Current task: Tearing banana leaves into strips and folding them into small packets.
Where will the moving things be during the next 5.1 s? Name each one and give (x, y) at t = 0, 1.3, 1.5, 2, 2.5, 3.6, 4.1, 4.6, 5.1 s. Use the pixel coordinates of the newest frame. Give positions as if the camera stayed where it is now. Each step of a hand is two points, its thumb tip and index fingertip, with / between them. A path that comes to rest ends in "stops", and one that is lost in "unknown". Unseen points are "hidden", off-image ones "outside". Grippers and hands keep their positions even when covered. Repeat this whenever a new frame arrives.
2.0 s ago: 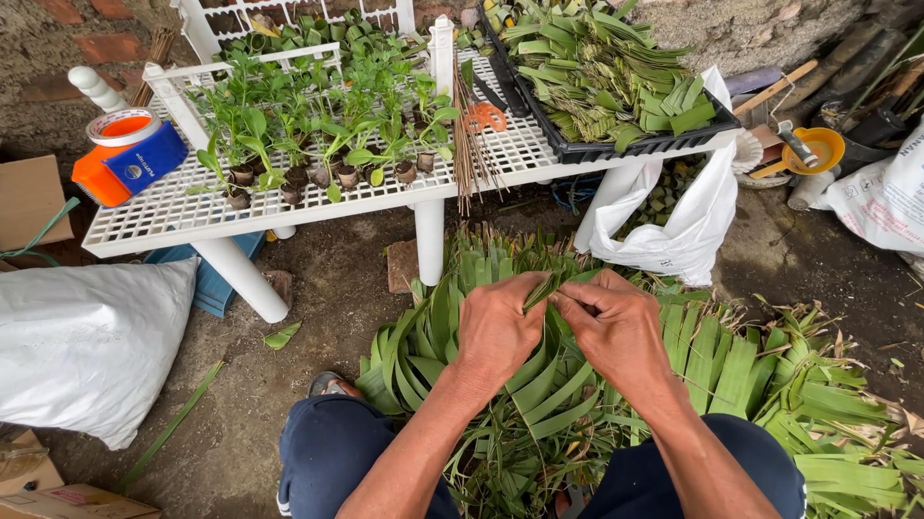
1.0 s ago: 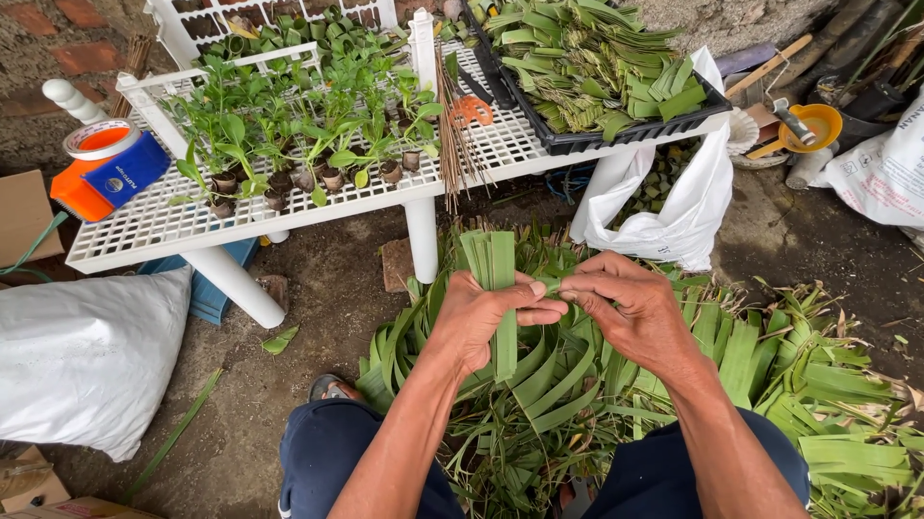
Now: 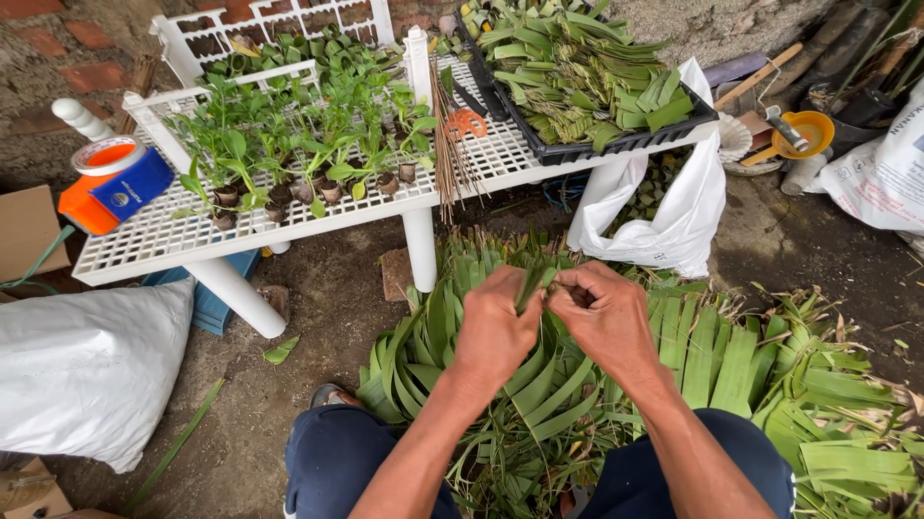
bundle of banana leaf strips: (528, 287) (378, 150) (440, 220) (487, 297) (489, 296) (490, 293) (490, 288) (486, 289) (469, 285)
banana leaf strip packet: hidden hidden hidden hidden (523, 290) (538, 304) (542, 308) (534, 305) (515, 291)
left hand: (541, 295)/(536, 286) (360, 94)/(383, 100) (434, 189)/(443, 171) (496, 279)/(505, 263) (524, 312)/(515, 307) (519, 312)/(509, 259) (529, 297)/(540, 302) (532, 311)/(523, 314) (514, 292)/(509, 286)
right hand: (559, 289)/(549, 283) (588, 267)/(575, 244) (584, 281)/(568, 260) (528, 385)/(534, 373) (568, 295)/(564, 251) (553, 309)/(548, 277) (558, 312)/(548, 293) (551, 310)/(538, 290) (546, 314)/(527, 291)

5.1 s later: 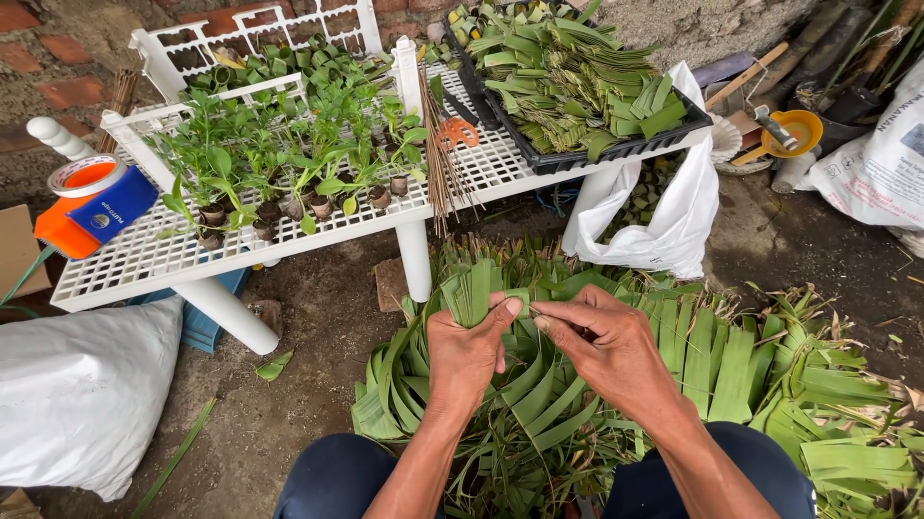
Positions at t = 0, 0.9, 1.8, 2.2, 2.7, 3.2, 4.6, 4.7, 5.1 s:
bundle of banana leaf strips: (469, 297) (470, 306) (483, 308) (473, 281) (273, 17) (417, 214) (509, 267) (516, 273) (517, 276)
banana leaf strip packet: (517, 303) (524, 308) (534, 307) (524, 284) hidden hidden hidden hidden hidden
left hand: (516, 303)/(510, 296) (518, 313)/(513, 308) (530, 320)/(530, 314) (517, 292)/(519, 285) outside (409, 158)/(423, 161) (562, 293)/(558, 292) (568, 304)/(563, 299) (569, 306)/(566, 305)
right hand: (551, 326)/(530, 303) (556, 323)/(534, 312) (554, 324)/(539, 316) (559, 295)/(544, 283) (586, 283)/(577, 269) (588, 276)/(573, 251) (595, 278)/(593, 248) (599, 275)/(599, 246) (593, 279)/(594, 254)

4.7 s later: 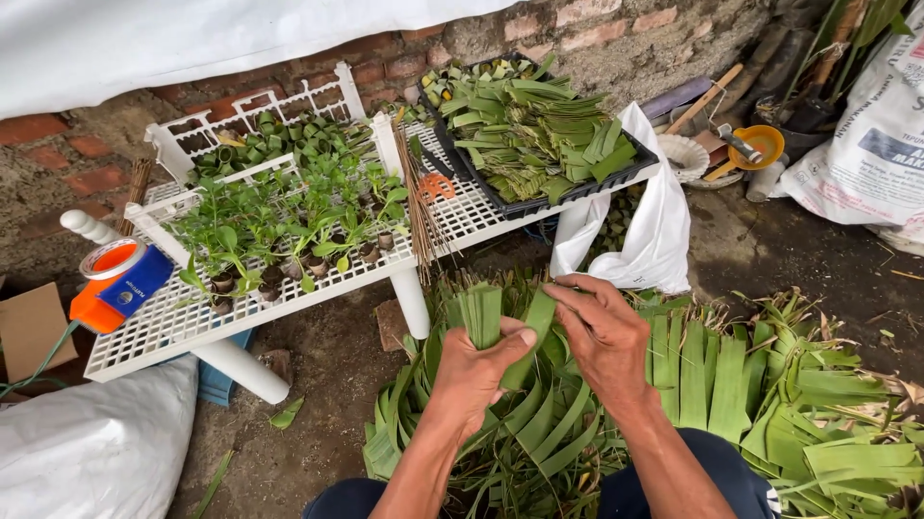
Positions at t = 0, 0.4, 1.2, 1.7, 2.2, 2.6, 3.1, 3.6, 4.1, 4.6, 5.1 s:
bundle of banana leaf strips: (481, 319) (483, 320) (492, 368) (463, 322) (458, 340) (470, 328) (485, 338) (468, 342) (490, 348) (476, 338) (476, 339)
banana leaf strip packet: (531, 330) (540, 322) (568, 297) (542, 281) (513, 362) (519, 372) (519, 345) (559, 350) (568, 361) (530, 358) (533, 346)
left hand: (530, 342)/(526, 337) (532, 343)/(529, 342) (485, 378)/(481, 393) (491, 324)/(506, 347) (471, 308)/(505, 347) (518, 354)/(507, 356) (518, 366)/(511, 372) (519, 368)/(507, 353) (527, 368)/(528, 379) (523, 360)/(521, 365) (518, 358)/(522, 357)
right hand: (555, 312)/(548, 288) (548, 317)/(544, 296) (547, 305)/(545, 301) (525, 328)/(524, 335) (523, 330)/(511, 322) (534, 326)/(520, 320) (524, 342)/(521, 329) (557, 309)/(547, 321) (556, 315)/(547, 321) (556, 310)/(546, 287) (542, 328)/(533, 314)

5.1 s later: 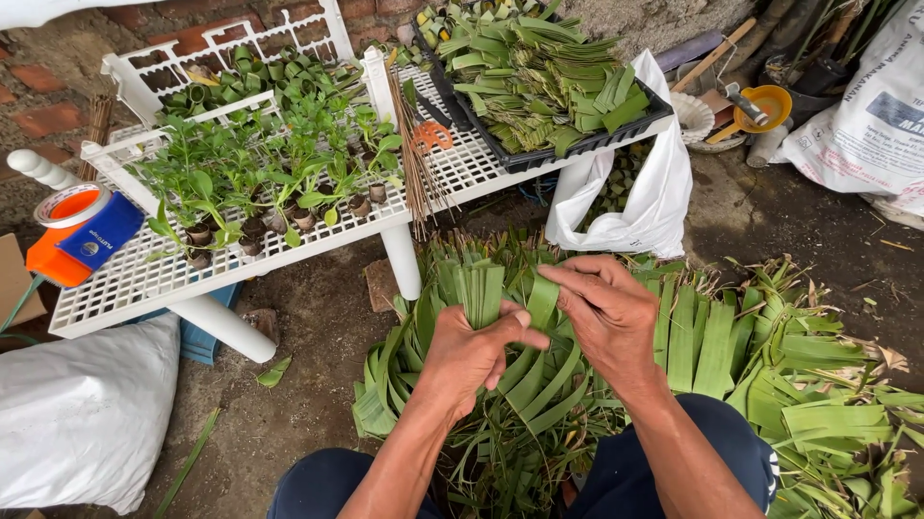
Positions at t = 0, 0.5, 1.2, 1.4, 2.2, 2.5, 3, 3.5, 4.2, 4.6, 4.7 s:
bundle of banana leaf strips: (479, 297) (465, 289) (469, 287) (472, 287) (456, 281) (455, 280) (481, 290) (487, 293) (466, 287) (471, 310) (468, 316)
banana leaf strip packet: (541, 306) (525, 302) (522, 307) (520, 299) (513, 293) (503, 285) (515, 283) (519, 290) (524, 303) (529, 332) (526, 338)
left hand: (524, 318)/(528, 318) (505, 307)/(497, 266) (512, 292)/(517, 297) (527, 312)/(510, 305) (511, 292)/(506, 288) (504, 286)/(500, 277) (514, 295)/(513, 290) (510, 302)/(512, 304) (509, 312)/(523, 304) (511, 341)/(529, 331) (510, 349)/(528, 338)
right hand: (552, 287)/(544, 272) (533, 304)/(526, 288) (529, 304)/(524, 292) (530, 300)/(525, 292) (560, 298)/(529, 260) (539, 308)/(522, 284) (530, 309)/(523, 294) (529, 309)/(522, 300) (550, 314)/(531, 307) (551, 337)/(530, 331) (551, 345)/(531, 339)

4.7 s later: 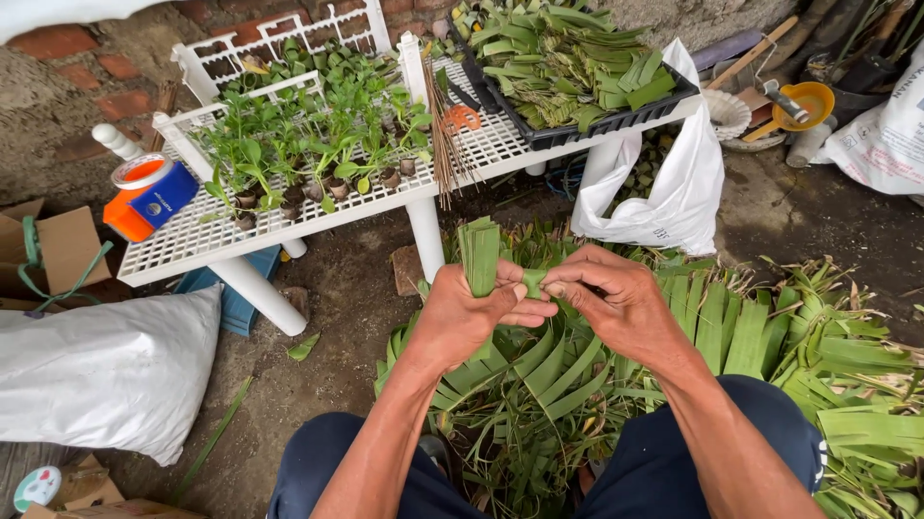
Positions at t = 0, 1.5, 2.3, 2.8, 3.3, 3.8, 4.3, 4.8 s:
bundle of banana leaf strips: (481, 261) (392, 204) (458, 208) (481, 286) (495, 306) (515, 319) (509, 308) (484, 304)
banana leaf strip packet: hidden hidden hidden (509, 284) (520, 307) (537, 297) (543, 298) (545, 303)
left hand: (518, 293)/(536, 285) (439, 194)/(436, 182) (452, 186)/(467, 167) (508, 284)/(512, 278) (525, 312)/(532, 302) (526, 286)/(542, 292) (525, 287)/(546, 308) (476, 263)/(504, 277)
right hand: (558, 289)/(538, 282) (585, 262)/(577, 259) (545, 255)/(533, 232) (559, 278)/(562, 256) (533, 284)/(532, 266) (559, 264)/(557, 261) (566, 254)/(564, 239) (566, 257)/(559, 244)

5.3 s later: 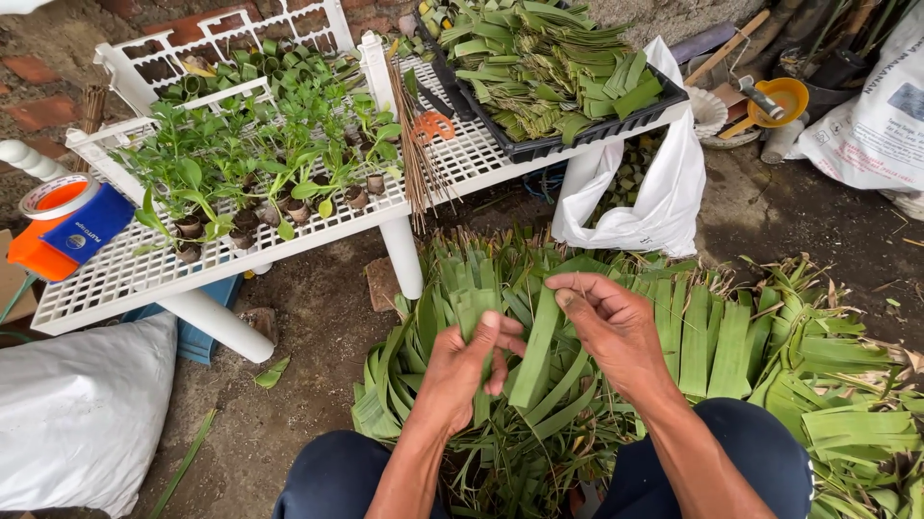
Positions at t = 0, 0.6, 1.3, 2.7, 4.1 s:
banana leaf strip packet: (536, 347) (526, 360) (521, 328) (514, 334) (502, 329)
left hand: (501, 320)/(519, 335) (524, 352)/(519, 352) (505, 336)/(486, 283) (513, 338)/(502, 341) (496, 328)/(485, 349)
right hand: (562, 301)/(551, 283) (548, 323)/(529, 292) (530, 331)/(526, 304) (532, 335)/(524, 324) (518, 343)/(505, 327)

